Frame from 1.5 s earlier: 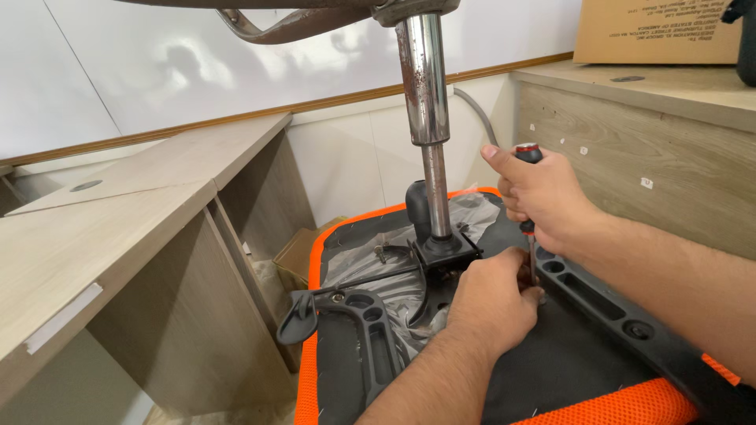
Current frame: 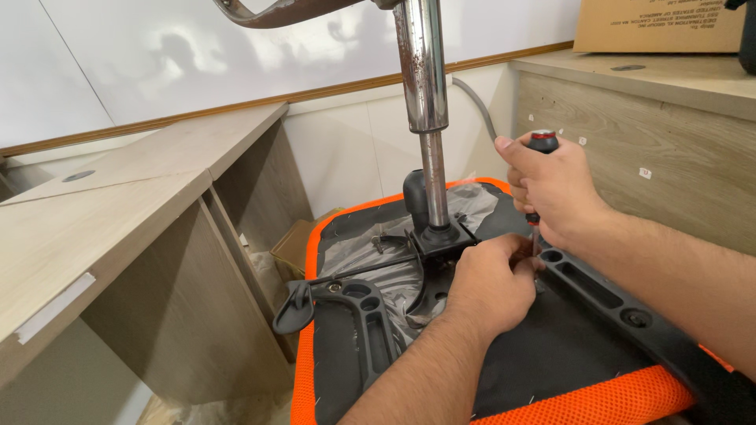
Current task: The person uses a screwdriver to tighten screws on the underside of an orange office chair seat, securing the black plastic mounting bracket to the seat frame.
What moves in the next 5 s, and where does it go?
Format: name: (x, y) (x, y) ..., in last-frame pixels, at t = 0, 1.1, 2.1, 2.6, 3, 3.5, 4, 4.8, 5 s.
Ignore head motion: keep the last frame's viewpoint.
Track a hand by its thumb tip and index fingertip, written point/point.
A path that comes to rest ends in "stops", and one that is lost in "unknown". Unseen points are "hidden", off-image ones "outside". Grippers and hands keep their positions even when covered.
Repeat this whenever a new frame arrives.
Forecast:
left hand: (531, 262)/(536, 252) (534, 270)/(532, 266) (537, 271)/(531, 265) (536, 270)/(532, 263) (537, 270)/(532, 263) (533, 271)/(530, 264) (536, 285)/(527, 271) stops
right hand: (504, 143)/(524, 161) (499, 172)/(517, 182) (494, 157)/(525, 180) (489, 157)/(522, 177) (490, 151)/(525, 174) (488, 155)/(522, 176) (488, 155)/(523, 176) (489, 159)/(522, 179) (489, 169)/(519, 181)

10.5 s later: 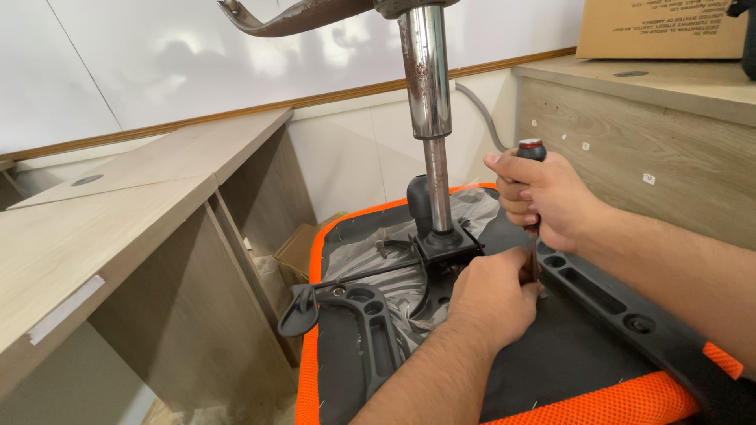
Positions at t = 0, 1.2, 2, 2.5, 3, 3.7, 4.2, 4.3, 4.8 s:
left hand: (538, 290)/(532, 277) (542, 264)/(538, 269) (547, 270)/(535, 265) stops
right hand: (491, 156)/(529, 177) (485, 191)/(517, 198) (499, 167)/(534, 178) (506, 157)/(526, 170) (501, 177)/(511, 188) (537, 180)/(533, 174) (550, 177)/(531, 175) (540, 182)/(536, 165) (527, 189)/(540, 171)

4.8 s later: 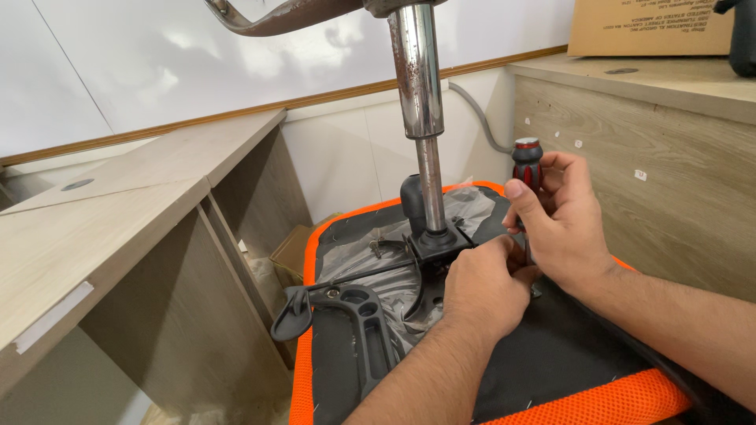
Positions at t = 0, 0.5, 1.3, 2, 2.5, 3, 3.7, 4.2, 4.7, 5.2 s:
right hand: (518, 186)/(531, 168) (531, 179)/(530, 167) (521, 184)/(536, 168) (525, 181)/(523, 178) (524, 185)/(518, 177) (519, 189)/(517, 181) (531, 174)/(515, 182) (530, 166)/(521, 173) (530, 170)/(519, 171) (532, 177)/(511, 178)

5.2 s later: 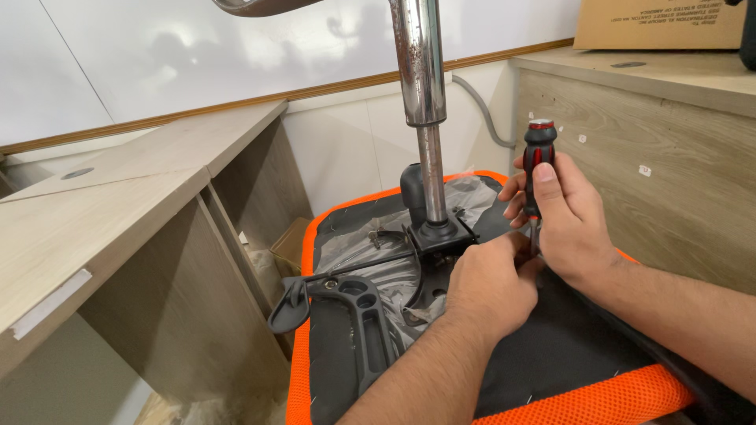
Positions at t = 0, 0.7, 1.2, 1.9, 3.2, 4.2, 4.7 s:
black and red screwdriver: (536, 190) (528, 189) (527, 189) (522, 185) (529, 184) stops
right hand: (541, 168)/(519, 170) (527, 172)/(520, 166) (528, 170)/(515, 169) (510, 176)/(524, 158) (523, 169)/(527, 159) (525, 174)/(524, 162) (529, 169)/(519, 169)

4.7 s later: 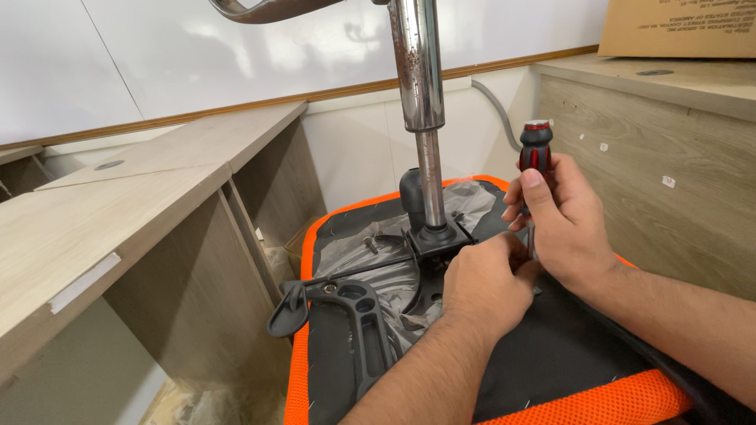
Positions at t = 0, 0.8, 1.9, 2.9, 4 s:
black and red screwdriver: (533, 191) (529, 190) (533, 190) (519, 193) (516, 192)
left hand: (541, 267)/(526, 269) (538, 265)/(527, 256) (540, 268)/(531, 268) (531, 265)/(523, 262) (532, 260)/(528, 252)
right hand: (529, 174)/(521, 174) (532, 173)/(522, 174) (531, 176)/(519, 176) (514, 187)/(514, 176) (515, 187)/(514, 179)

